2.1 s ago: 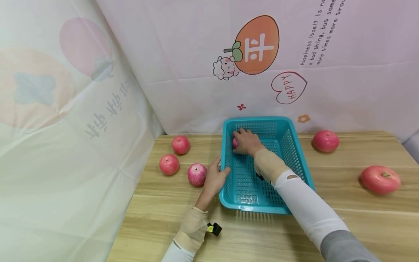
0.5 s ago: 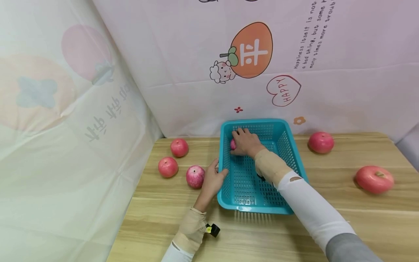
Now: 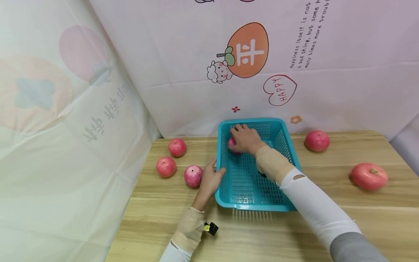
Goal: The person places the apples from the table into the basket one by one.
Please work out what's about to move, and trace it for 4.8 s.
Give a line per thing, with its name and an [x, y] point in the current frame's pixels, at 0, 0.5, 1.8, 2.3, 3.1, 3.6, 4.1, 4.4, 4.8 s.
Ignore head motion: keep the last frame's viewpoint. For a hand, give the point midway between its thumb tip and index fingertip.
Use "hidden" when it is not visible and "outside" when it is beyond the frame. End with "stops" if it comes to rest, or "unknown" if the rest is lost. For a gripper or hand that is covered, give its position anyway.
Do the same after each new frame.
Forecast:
right hand: [234, 138] [237, 137] [248, 137] [254, 137] [266, 135] [272, 136] [279, 138] [283, 141] [286, 142]

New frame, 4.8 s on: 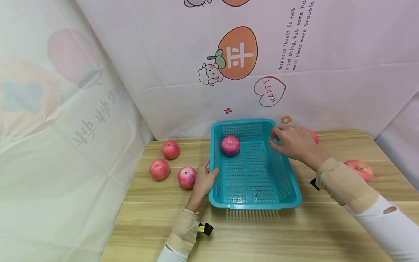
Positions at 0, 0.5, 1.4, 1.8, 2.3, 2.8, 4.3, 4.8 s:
right hand: [276, 142] [283, 144] [297, 147] [307, 147] [318, 149] [325, 151] [342, 162] [344, 163]

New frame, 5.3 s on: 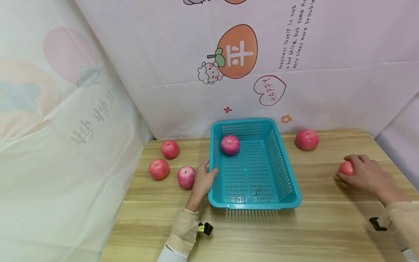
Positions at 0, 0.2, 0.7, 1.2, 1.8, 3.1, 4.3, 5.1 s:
red apple with stem: [355, 172] [355, 172] [354, 171] [354, 171] [353, 171] [350, 169] [343, 166] [337, 163]
right hand: [346, 166] [346, 167] [345, 168] [345, 169] [344, 169] [339, 167] [333, 164] [327, 161]

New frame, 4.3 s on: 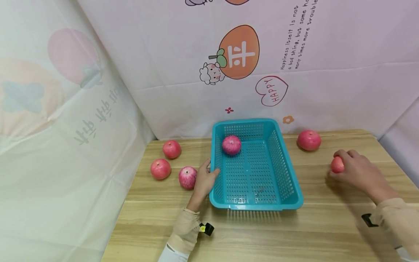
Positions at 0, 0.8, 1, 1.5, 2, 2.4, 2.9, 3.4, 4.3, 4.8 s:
red apple with stem: [346, 167] [340, 164] [338, 163] [336, 162] [333, 160] [330, 159] [325, 158] [319, 157] [311, 153] [305, 151]
right hand: [335, 166] [329, 162] [329, 161] [326, 160] [323, 158] [319, 157] [315, 156] [310, 155] [302, 154] [296, 151]

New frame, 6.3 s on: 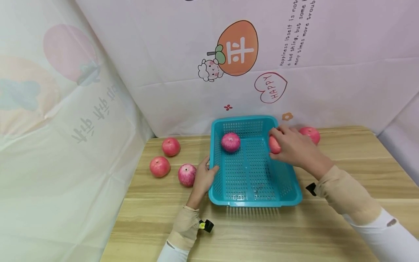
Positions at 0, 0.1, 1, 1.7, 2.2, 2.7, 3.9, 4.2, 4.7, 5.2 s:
red apple with stem: [282, 146] [280, 146] [270, 146] [260, 148] [251, 150] [244, 153] [234, 156] [233, 156] stops
right hand: [274, 146] [272, 147] [263, 147] [252, 150] [244, 152] [238, 154] [229, 158] [227, 157] [226, 161] [226, 161]

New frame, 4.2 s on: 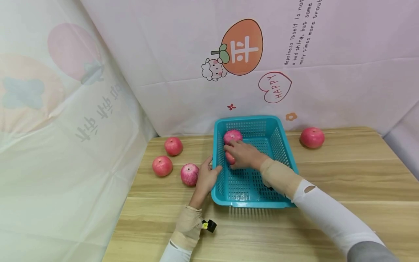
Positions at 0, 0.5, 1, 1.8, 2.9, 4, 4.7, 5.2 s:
right hand: [230, 157] [229, 161] [228, 161] [229, 158] [231, 154] [245, 147] [257, 143] [263, 141]

